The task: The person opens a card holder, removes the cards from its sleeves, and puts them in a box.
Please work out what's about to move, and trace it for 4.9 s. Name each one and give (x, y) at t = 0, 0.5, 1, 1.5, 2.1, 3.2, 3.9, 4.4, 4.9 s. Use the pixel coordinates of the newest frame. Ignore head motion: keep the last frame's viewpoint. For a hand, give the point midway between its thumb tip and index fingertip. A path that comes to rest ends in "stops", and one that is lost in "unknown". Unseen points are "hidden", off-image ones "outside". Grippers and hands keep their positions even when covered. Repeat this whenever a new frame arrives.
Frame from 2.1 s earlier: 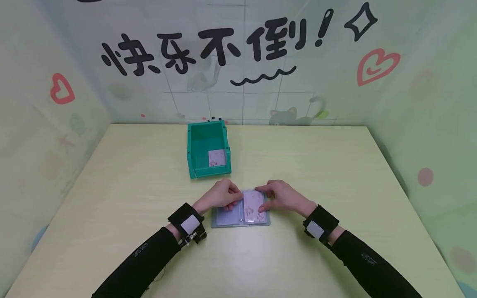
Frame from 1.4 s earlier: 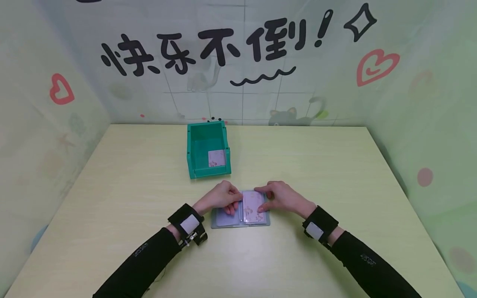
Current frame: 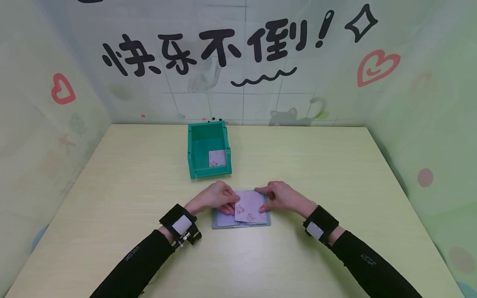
pink floral card: (245, 206) (231, 200) (217, 163) (213, 150) (218, 157) stops
left hand: (235, 199) (225, 188) (210, 154) (205, 140) (213, 156) (222, 163) (242, 202) stops

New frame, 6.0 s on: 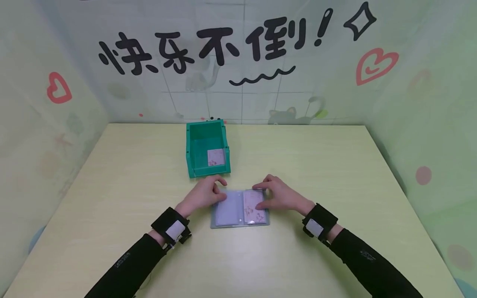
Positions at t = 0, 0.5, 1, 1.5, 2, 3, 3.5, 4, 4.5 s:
pink floral card: (254, 207) (254, 207) (253, 207) (253, 207) (253, 207) (249, 207) (240, 208) (225, 192) (214, 160)
left hand: (224, 190) (241, 197) (240, 200) (240, 200) (239, 200) (238, 201) (231, 199) (218, 182) (206, 151)

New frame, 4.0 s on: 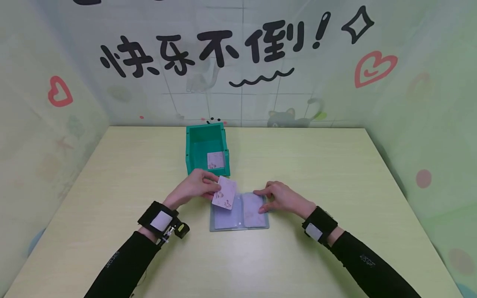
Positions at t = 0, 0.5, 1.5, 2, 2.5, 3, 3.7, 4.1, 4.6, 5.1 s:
pink floral card: (224, 193) (214, 161) stops
left hand: (218, 183) (206, 152) (213, 163) (215, 166) (239, 190) (243, 201) (238, 191) (230, 191) (225, 186) (240, 190)
right hand: (252, 200) (253, 199) (252, 198) (253, 198) (253, 199) (250, 195) (242, 192) (241, 198) (250, 196) (252, 196)

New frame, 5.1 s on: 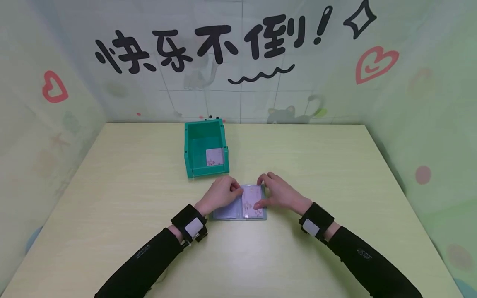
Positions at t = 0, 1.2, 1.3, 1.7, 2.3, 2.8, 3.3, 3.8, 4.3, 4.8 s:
pink floral card: (253, 201) (253, 201) (253, 201) (253, 202) (254, 202) (246, 201) (234, 199) (216, 168) (213, 151) (215, 155)
left hand: (239, 190) (238, 197) (237, 197) (241, 197) (242, 199) (236, 198) (227, 193) (208, 161) (207, 146) (209, 155)

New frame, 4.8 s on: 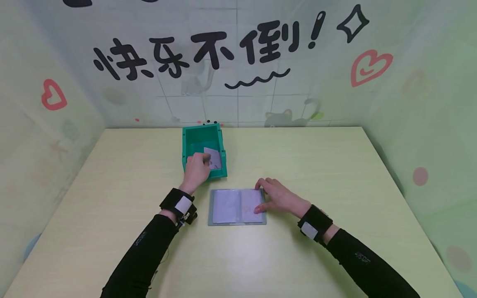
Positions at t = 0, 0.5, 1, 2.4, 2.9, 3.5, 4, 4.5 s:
left hand: (207, 159) (211, 168) (221, 165) (237, 195) (225, 189) (226, 191) (239, 196) (237, 199)
right hand: (252, 200) (252, 200) (252, 199) (243, 194) (241, 197) (254, 196) stops

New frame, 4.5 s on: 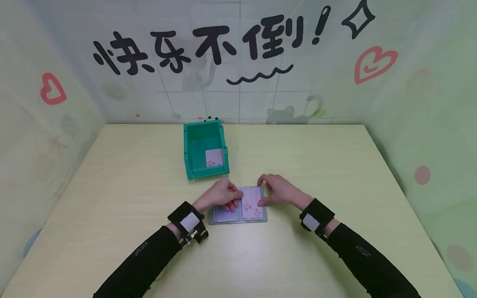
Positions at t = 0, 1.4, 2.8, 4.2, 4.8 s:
pink floral card: (252, 202) (252, 203) (240, 204) (212, 157) (213, 153)
left hand: (239, 197) (239, 199) (230, 198) (202, 150) (207, 150)

